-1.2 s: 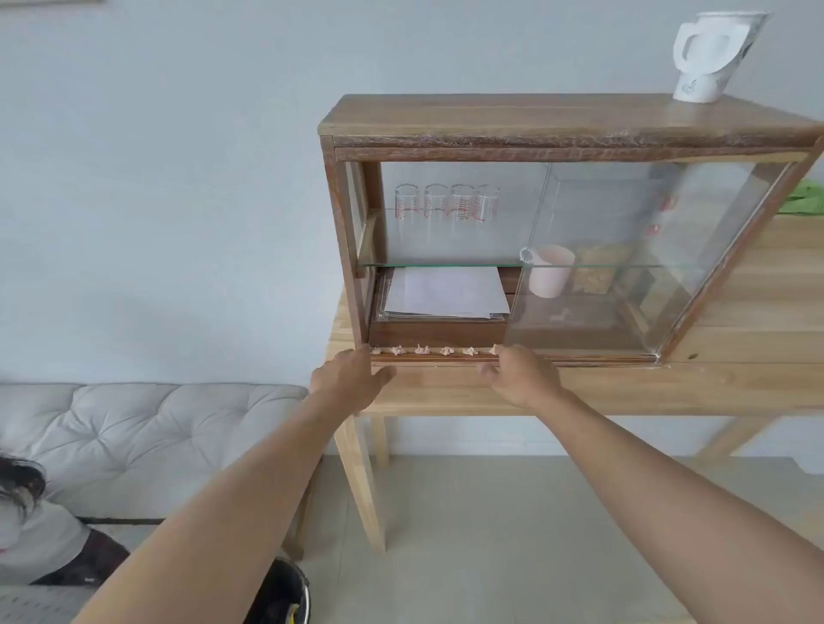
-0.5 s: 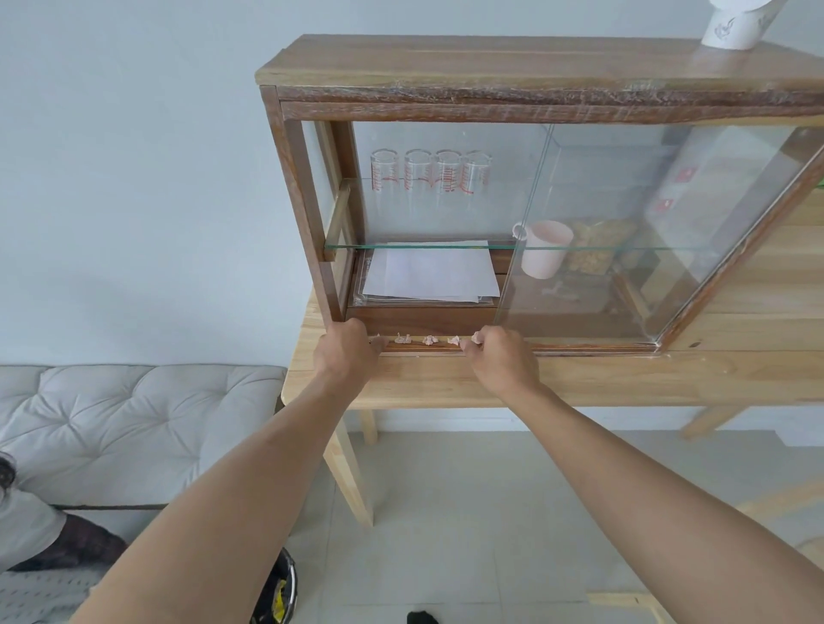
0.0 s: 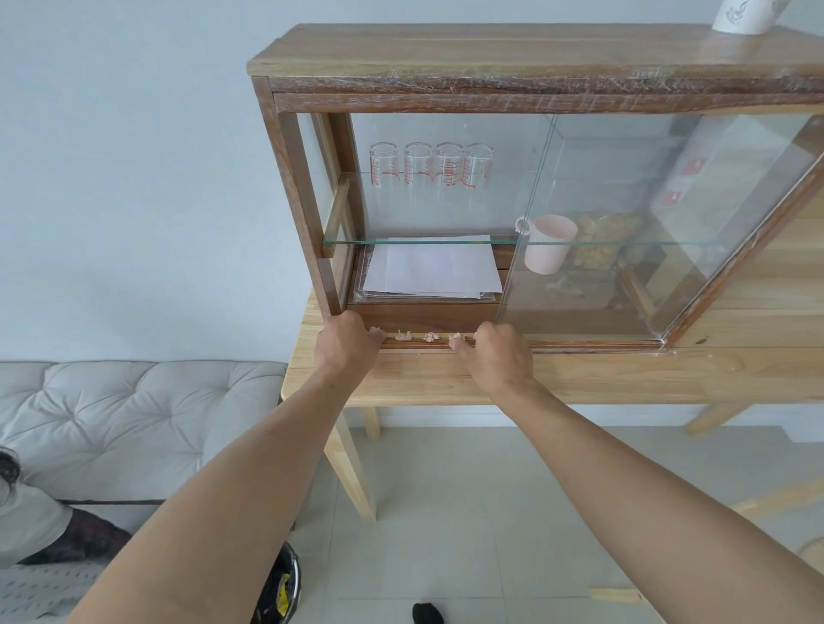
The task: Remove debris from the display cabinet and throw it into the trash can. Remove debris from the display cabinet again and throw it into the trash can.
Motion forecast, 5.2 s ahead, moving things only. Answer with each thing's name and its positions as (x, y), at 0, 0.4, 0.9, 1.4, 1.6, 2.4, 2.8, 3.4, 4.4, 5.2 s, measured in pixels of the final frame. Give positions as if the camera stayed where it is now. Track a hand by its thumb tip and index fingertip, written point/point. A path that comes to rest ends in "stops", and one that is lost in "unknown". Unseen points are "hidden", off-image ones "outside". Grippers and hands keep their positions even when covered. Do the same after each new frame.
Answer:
small pale debris scrap: (376, 332) (370, 331) (362, 329) (264, 402) (217, 460) outside hidden hidden hidden hidden
small pale debris scrap: (456, 337) (464, 336) (457, 332) (334, 389) (276, 438) (247, 576) hidden hidden hidden hidden
left hand: (380, 332)/(366, 354) (363, 328)/(359, 343) (359, 334)/(363, 350) (266, 407)/(274, 424) (220, 463)/(229, 477) outside outside (177, 592)/(160, 588) (339, 424)/(324, 393) (407, 331)/(407, 326)
right hand: (455, 336)/(483, 351) (464, 332)/(483, 347) (451, 334)/(455, 349) (323, 395)/(337, 400) (265, 445)/(280, 449) (244, 580)/(251, 580) (259, 587)/(262, 568) (225, 544)/(232, 526) (410, 419)/(419, 403) (428, 336)/(431, 326)

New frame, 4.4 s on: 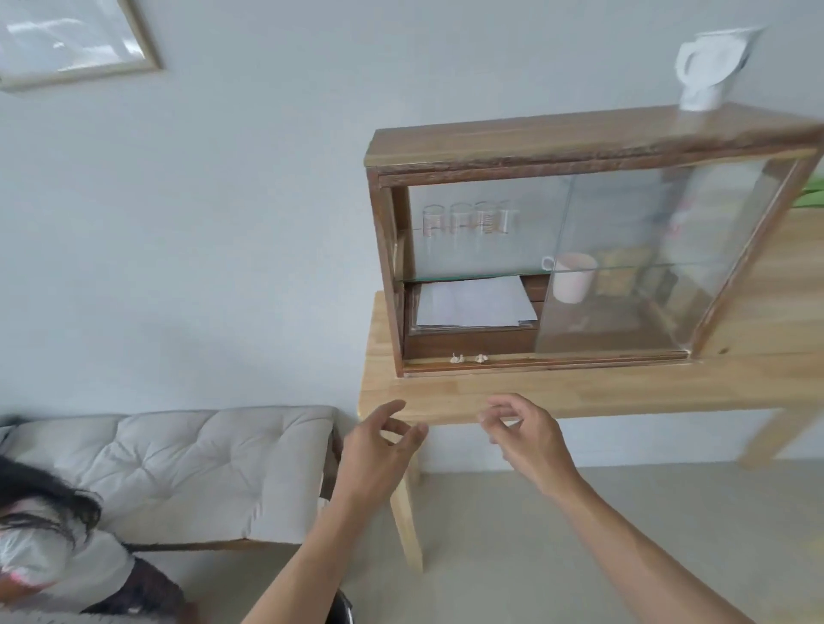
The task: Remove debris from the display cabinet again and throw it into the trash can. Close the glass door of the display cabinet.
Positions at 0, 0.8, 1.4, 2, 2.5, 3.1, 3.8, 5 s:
small pale debris scrap: (457, 359) (452, 362) hidden hidden outside hidden hidden hidden
small pale debris scrap: (482, 359) (479, 360) (450, 382) (322, 511) outside hidden hidden hidden
left hand: (423, 420)/(404, 400) (459, 355)/(458, 352) (412, 380)/(416, 382) (265, 559)/(271, 561) outside (261, 604)/(250, 603) (372, 417)/(356, 398) (428, 339)/(389, 310)
right hand: (479, 416)/(484, 404) (479, 357)/(480, 350) (450, 380)/(451, 386) (321, 512)/(324, 516) outside/(301, 618) (306, 554)/(305, 540) (460, 398)/(461, 387) (492, 354)/(536, 279)

